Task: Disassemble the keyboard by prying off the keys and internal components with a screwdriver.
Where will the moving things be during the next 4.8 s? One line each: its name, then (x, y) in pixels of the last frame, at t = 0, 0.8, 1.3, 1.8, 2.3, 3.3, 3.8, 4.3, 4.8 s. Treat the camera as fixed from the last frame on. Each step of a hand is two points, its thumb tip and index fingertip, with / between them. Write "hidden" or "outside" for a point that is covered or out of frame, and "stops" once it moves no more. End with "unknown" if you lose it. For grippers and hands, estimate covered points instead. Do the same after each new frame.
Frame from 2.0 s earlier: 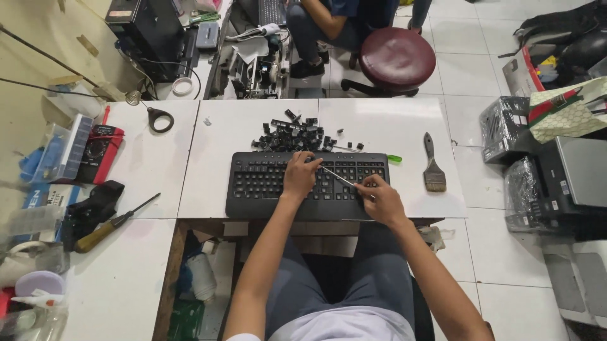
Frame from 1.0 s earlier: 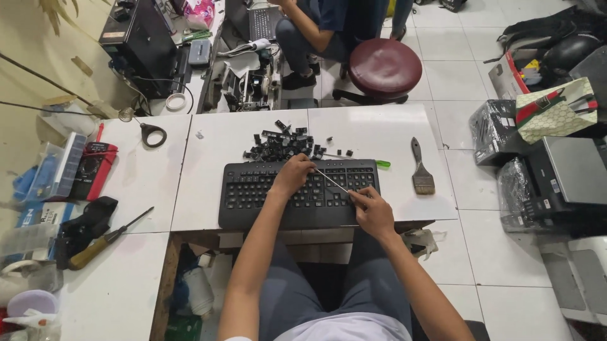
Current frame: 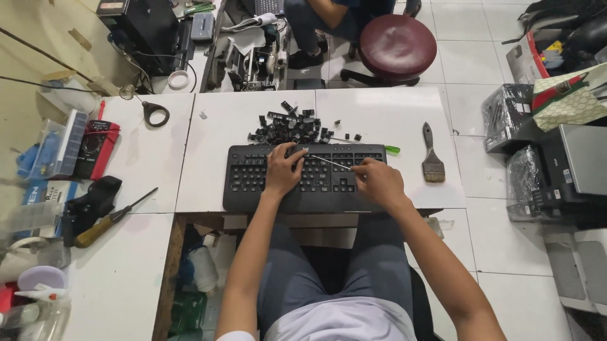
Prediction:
long thin screwdriver with green and black handle: (346, 168) (341, 172) (345, 172) (349, 172) (335, 166) (322, 178) (316, 183) (312, 185) (318, 181)
left hand: (302, 159)/(306, 152) (305, 157)/(307, 154) (309, 153)/(309, 153) (306, 129)/(303, 123) (289, 154)/(292, 145) (291, 159)/(291, 155) (296, 157)/(300, 151) (293, 153)/(301, 153) (295, 150)/(299, 150)
right hand: (359, 177)/(352, 171) (353, 183)/(348, 176) (358, 186)/(354, 178) (361, 185)/(357, 177) (345, 176)/(341, 170) (299, 163)/(300, 165) (326, 210)/(320, 186) (320, 208)/(314, 187) (326, 201)/(320, 185)

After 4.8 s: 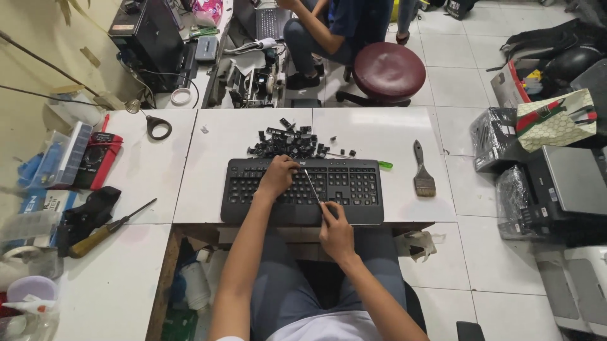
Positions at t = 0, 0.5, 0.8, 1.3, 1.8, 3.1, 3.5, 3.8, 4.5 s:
long thin screwdriver with green and black handle: (318, 199) (323, 201) (324, 201) (324, 201) (324, 202) (310, 191) (305, 193) (301, 195) (299, 205)
left hand: (295, 168)/(299, 168) (296, 169)/(298, 167) (296, 168)/(297, 167) (295, 170)/(293, 168) (297, 172)/(291, 170) (279, 178)/(282, 168) (279, 180)/(284, 169) (280, 179)/(288, 169) (277, 175)/(288, 173)
right hand: (325, 218)/(319, 202) (329, 219)/(326, 205) (331, 219)/(326, 204) (330, 219)/(326, 205) (330, 220)/(326, 205) (319, 203)/(315, 198) (304, 183)/(304, 186) (310, 212)/(307, 199) (307, 226)/(300, 208)

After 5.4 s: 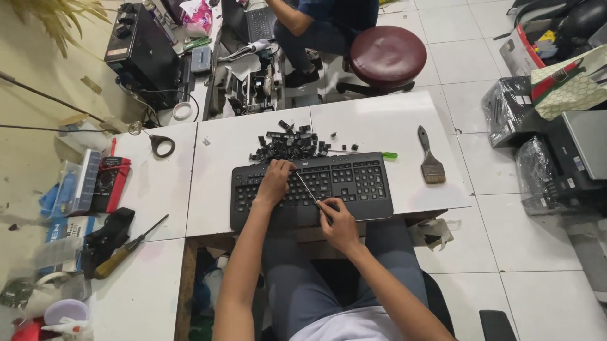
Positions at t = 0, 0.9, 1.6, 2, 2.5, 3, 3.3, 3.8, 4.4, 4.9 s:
long thin screwdriver with green and black handle: (314, 198) (314, 198) (316, 201) (316, 192) (308, 182) (309, 177) (310, 183) (305, 197) stops
left hand: (284, 173)/(294, 170) (292, 167)/(292, 167) (292, 150)/(285, 143) (274, 179)/(271, 169) (275, 181)/(272, 168) (276, 182)/(274, 169) (276, 183)/(276, 169) (271, 180)/(282, 171) stops
right hand: (321, 213)/(316, 202) (321, 213)/(316, 202) (321, 212)/(317, 205) (328, 204)/(323, 196) (318, 190)/(315, 187) (317, 178)/(315, 178) (321, 188)/(316, 183) (316, 208)/(309, 199) (320, 209)/(309, 200) (321, 210)/(310, 200)

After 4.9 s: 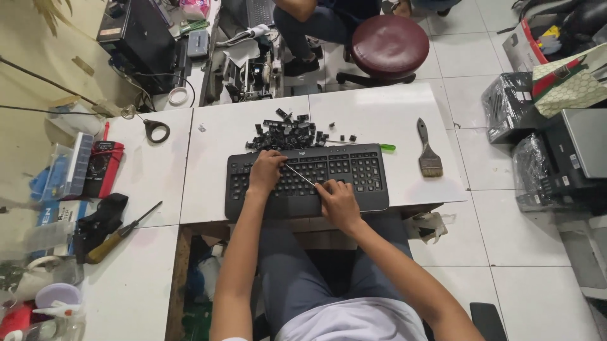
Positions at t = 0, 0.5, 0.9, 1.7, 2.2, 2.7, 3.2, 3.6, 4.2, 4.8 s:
long thin screwdriver with green and black handle: (313, 184) (325, 186) (338, 190) (341, 187) (324, 185) (326, 187) (308, 179) (304, 172) (285, 168) (291, 181)
left hand: (278, 163)/(286, 160) (281, 163)/(286, 161) (279, 163)/(281, 161) (280, 170)/(277, 160) (282, 163)/(278, 159) (285, 152)/(284, 148) (263, 151)/(266, 142) (269, 162)/(274, 153) (271, 163)/(279, 155) (269, 158)/(276, 153)
right hand: (326, 196)/(315, 186) (340, 202)/(330, 192) (350, 205)/(343, 197) (352, 201)/(348, 194) (335, 197)/(331, 191) (336, 201)/(331, 194) (320, 189)/(313, 182) (312, 179)/(310, 177) (293, 181)/(294, 181) (300, 202)/(295, 183)

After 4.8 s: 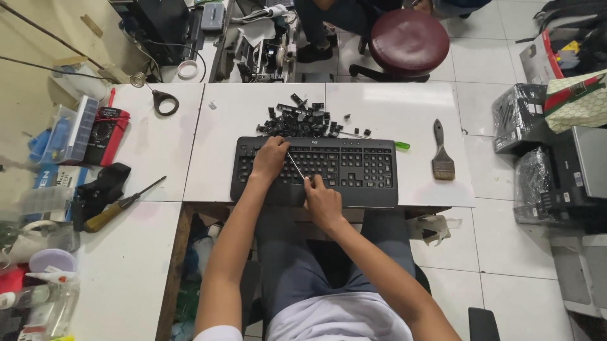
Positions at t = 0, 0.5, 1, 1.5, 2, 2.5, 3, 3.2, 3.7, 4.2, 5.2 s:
long thin screwdriver with green and black handle: (303, 177) (301, 175) (299, 173) (301, 177) (305, 177) (309, 174) (311, 171) (310, 172) (332, 168) (368, 180) (310, 169)
left hand: (280, 151)/(288, 146) (279, 155)/(283, 148) (276, 153)/(287, 146) (279, 153)/(287, 148) (280, 154)/(287, 151) (281, 151)/(285, 150) (281, 153)/(284, 151) (282, 154)/(285, 150) (289, 137)/(291, 130) (276, 164)/(274, 152) (271, 165)/(270, 154)
right hand: (309, 199)/(306, 180) (298, 159)/(294, 159) (307, 188)/(302, 172) (307, 196)/(301, 178) (309, 191)/(304, 179) (318, 182)/(310, 173) (320, 180)/(312, 171) (320, 182)/(312, 174) (334, 178)/(333, 171) (369, 177)/(361, 173) (325, 182)/(317, 172)

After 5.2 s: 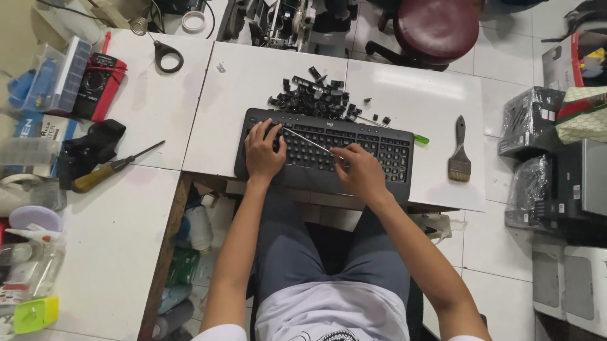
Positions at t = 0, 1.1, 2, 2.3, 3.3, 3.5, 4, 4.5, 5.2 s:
long thin screwdriver with green and black handle: (324, 149) (328, 145) (314, 170) (313, 171) (330, 171) (320, 158) (319, 156) (314, 166) (315, 175)
left hand: (281, 138)/(281, 126) (281, 138)/(282, 125) (281, 136)/(294, 130) (286, 131)/(292, 128) (274, 138)/(279, 125) (275, 140)/(277, 125) (276, 141)/(277, 126) (277, 139)/(282, 128) (279, 141)/(285, 136)
right hand: (338, 164)/(331, 153) (339, 157)/(335, 149) (320, 187)/(317, 178) (319, 191)/(318, 181) (342, 186)/(336, 176) (333, 172)/(327, 163) (332, 168)/(325, 160) (322, 179)/(321, 173) (323, 190)/(321, 185)

